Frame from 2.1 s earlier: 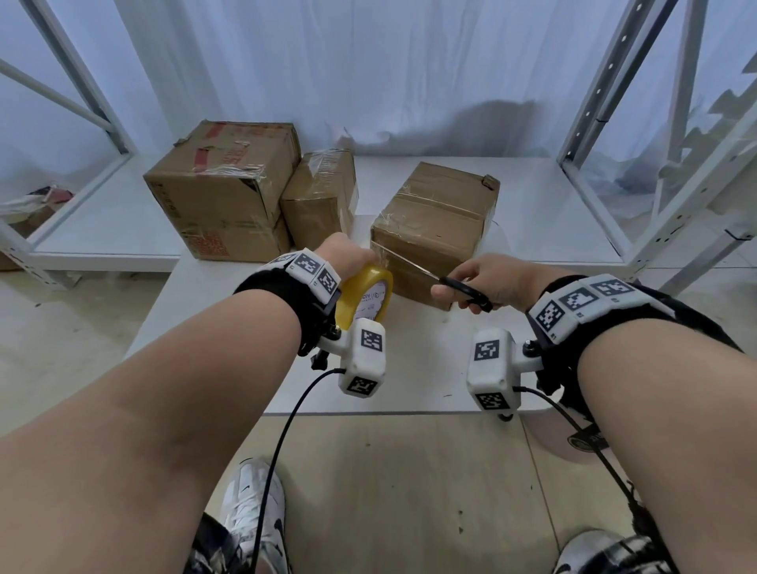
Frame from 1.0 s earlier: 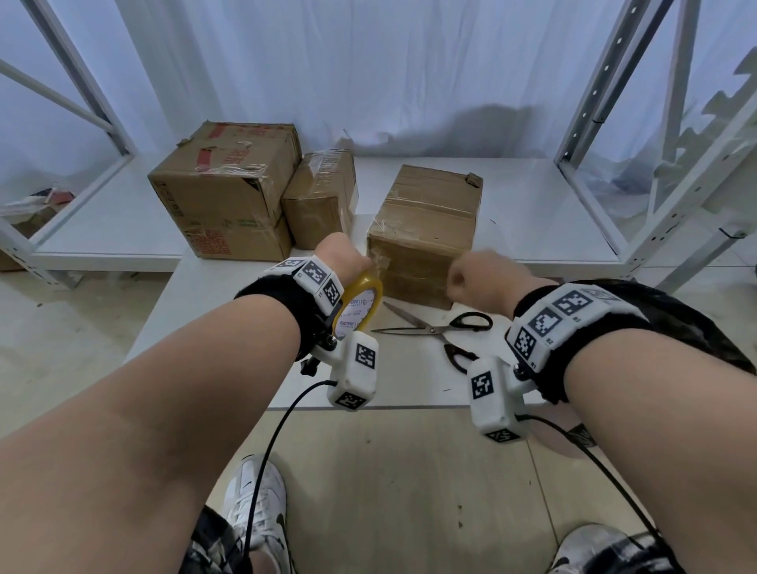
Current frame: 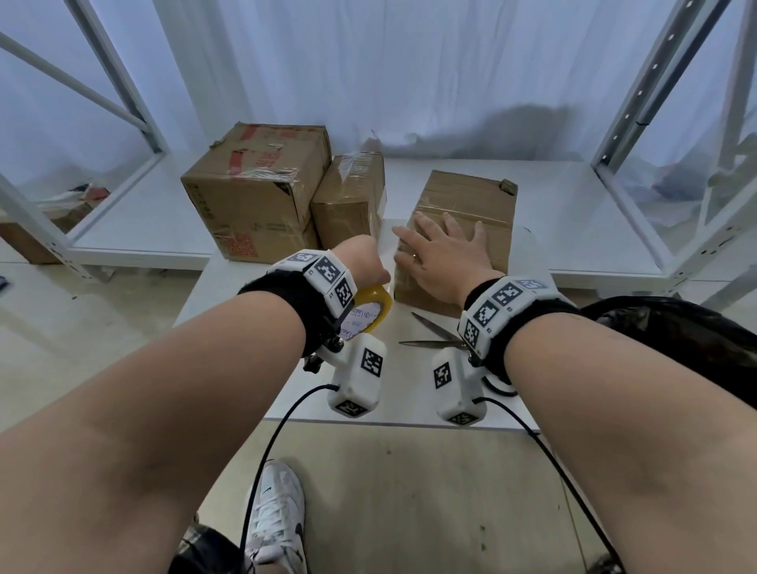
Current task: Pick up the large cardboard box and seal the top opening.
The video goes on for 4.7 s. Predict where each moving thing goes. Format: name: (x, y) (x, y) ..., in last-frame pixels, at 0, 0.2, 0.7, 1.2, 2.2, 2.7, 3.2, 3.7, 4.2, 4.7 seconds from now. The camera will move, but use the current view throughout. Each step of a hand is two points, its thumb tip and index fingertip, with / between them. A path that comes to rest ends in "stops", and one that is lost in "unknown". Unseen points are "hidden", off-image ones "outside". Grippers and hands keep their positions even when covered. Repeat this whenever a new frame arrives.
yellow tape roll: (362, 314) (368, 316) (366, 309) (371, 315) (388, 326) (383, 327) (372, 321) (377, 329) (370, 330) (370, 338)
black-handled scissors: (459, 343) (459, 343) (459, 343) (459, 343) (468, 347) (459, 345) (482, 331) (460, 306) (452, 295) (438, 290)
left hand: (389, 273)/(374, 269) (391, 275)/(376, 275) (388, 272)/(370, 259) (393, 278)/(378, 277) (400, 274)/(384, 278) (394, 275)/(381, 281) (391, 273)/(376, 276) (392, 284)/(379, 286) (385, 284)/(371, 286) (394, 292)/(373, 295)
right hand: (400, 250)/(395, 224) (400, 245)/(396, 223) (399, 248)/(395, 228) (394, 252)/(393, 225) (487, 370)/(489, 348) (491, 361)/(482, 326) (479, 357)/(498, 351) (446, 323)/(461, 327) (442, 313)/(457, 309) (429, 301)/(453, 314)

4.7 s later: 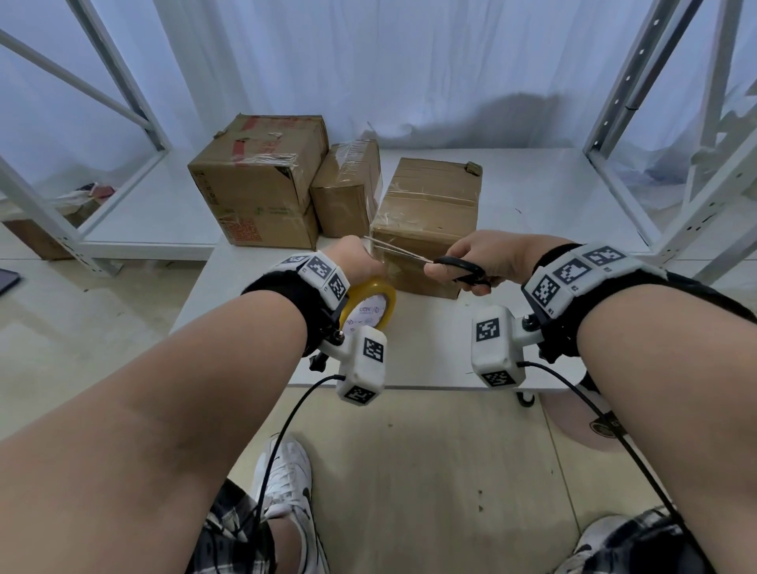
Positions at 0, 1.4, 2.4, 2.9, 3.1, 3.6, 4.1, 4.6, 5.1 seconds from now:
plain brown cardboard box: (427, 225) (426, 225) (448, 216) (450, 215) (450, 216) (450, 218) (450, 217) (448, 214) (444, 214)
yellow tape roll: (368, 308) (338, 322) stops
black-handled scissors: (429, 260) (451, 322) stops
left hand: (389, 266)/(370, 271) (386, 242)/(370, 233) (426, 209)/(404, 188) (492, 230)/(488, 230) (490, 227)/(483, 229) (493, 238)/(497, 229) (500, 239)/(492, 220) (468, 236)/(466, 234) (472, 230)/(470, 226)
right hand: (420, 267)/(444, 282) (465, 261)/(459, 219) (492, 234)/(503, 217) (495, 229)/(499, 226) (495, 226)/(499, 221) (508, 231)/(501, 220) (500, 233)/(499, 225) (497, 236)/(497, 248) (501, 234)/(496, 235)

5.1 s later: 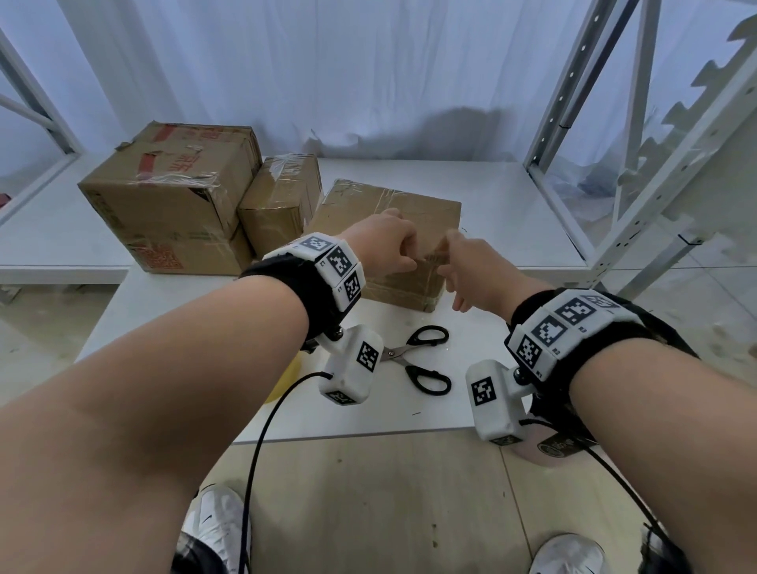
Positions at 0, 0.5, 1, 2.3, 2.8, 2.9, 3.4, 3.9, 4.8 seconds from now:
plain brown cardboard box: (386, 241) (388, 243) (388, 241) (388, 243) (390, 244) (390, 244) (403, 242) (373, 243) (378, 238)
left hand: (415, 259)/(413, 254) (440, 249)/(432, 245) (442, 254)/(436, 248) (438, 252)/(427, 254) (387, 236)/(358, 223) (396, 244)/(367, 228) (377, 245)/(376, 231) (312, 315)/(295, 292) (301, 324)/(297, 323)
right hand: (444, 262)/(440, 263) (448, 264)/(437, 262) (452, 277)/(434, 277) (438, 250)/(448, 250) (463, 236)/(452, 226) (463, 245)/(448, 235) (443, 260)/(447, 248) (387, 266)/(381, 257) (337, 329)/(342, 308)

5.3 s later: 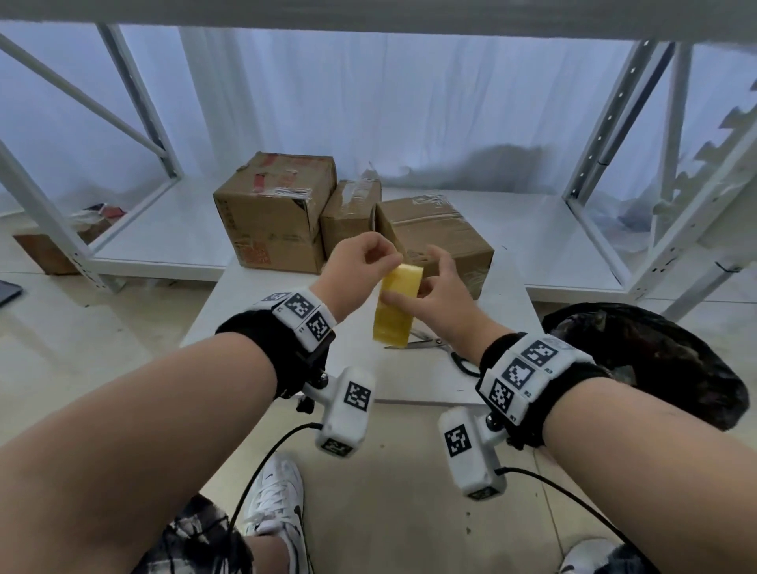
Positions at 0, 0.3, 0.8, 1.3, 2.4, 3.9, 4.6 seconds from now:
yellow tape roll: (397, 304) (435, 312) (432, 325) (435, 316) (466, 308) (447, 320) (433, 312)
left hand: (400, 258)/(399, 262) (413, 270)/(410, 267) (416, 275)/(401, 256) (421, 271)/(414, 277) (417, 236)/(408, 241) (425, 264)/(418, 235) (415, 257)/(429, 250)
right hand: (384, 294)/(424, 250) (423, 274)/(430, 258) (423, 269)/(423, 278) (407, 306)/(439, 253) (428, 280)/(423, 267) (425, 306)/(427, 280) (410, 294)/(431, 274)

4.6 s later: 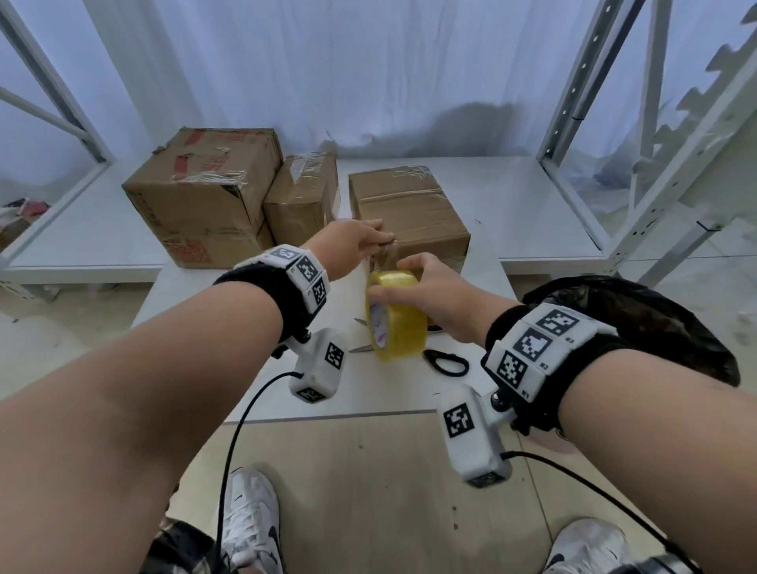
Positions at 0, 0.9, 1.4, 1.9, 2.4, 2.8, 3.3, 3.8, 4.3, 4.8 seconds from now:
plain brown cardboard box: (407, 220) (406, 242) (406, 242) (406, 242) (406, 242) (411, 230) (409, 233) (403, 238) stops
yellow tape roll: (396, 315) (356, 305) (345, 313) (343, 322) (333, 292) (340, 291) (337, 296) (332, 305) stops
black-handled scissors: (409, 344) (407, 339) (419, 340) (447, 312) (460, 275) (399, 219) (398, 212) (429, 275) (396, 277) (400, 276)
left hand: (374, 245)/(391, 235) (367, 257)/(348, 271) (354, 259)/(348, 277) (350, 269)/(350, 284) (354, 238)/(361, 229) (347, 242)/(351, 240) (343, 250)/(340, 253) (340, 259)/(339, 270) (336, 258)/(331, 258) (338, 261)/(332, 259)
right hand: (368, 294)/(393, 264) (428, 362)/(424, 323) (446, 362)/(438, 337) (439, 334)/(457, 327) (459, 299)/(469, 276) (400, 248)/(414, 219) (397, 238)/(415, 214) (416, 284)/(433, 299) (379, 287)/(409, 298) (377, 290)/(407, 295)

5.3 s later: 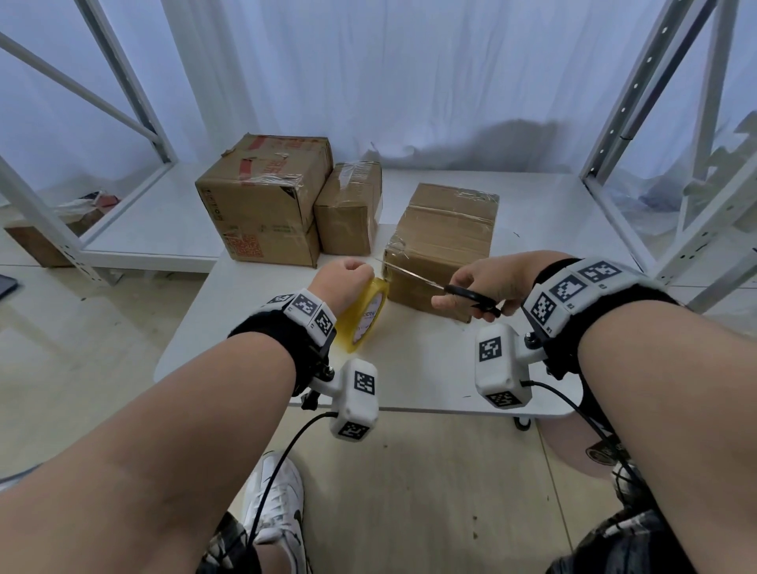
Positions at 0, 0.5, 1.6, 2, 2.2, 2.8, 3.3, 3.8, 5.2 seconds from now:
yellow tape roll: (361, 314) (333, 308) (339, 306) (334, 310) (332, 309) (377, 253) (392, 261) (391, 268) (361, 277)
black-handled scissors: (444, 288) (445, 302) (433, 339) stops
left hand: (370, 265)/(372, 263) (360, 267)/(402, 246) (362, 259)/(374, 234) (357, 262)/(366, 239) (354, 258)/(364, 238) (381, 190)/(396, 183) (403, 199)/(415, 189) (426, 233)/(416, 200) (380, 230)/(382, 231)
right hand: (427, 302)/(454, 310) (442, 345)/(455, 325) (389, 258)/(384, 229) (385, 265)/(382, 250) (398, 259)/(382, 241) (424, 224)/(408, 232) (427, 257)/(431, 259) (435, 246)/(436, 264) (415, 208)/(416, 211)

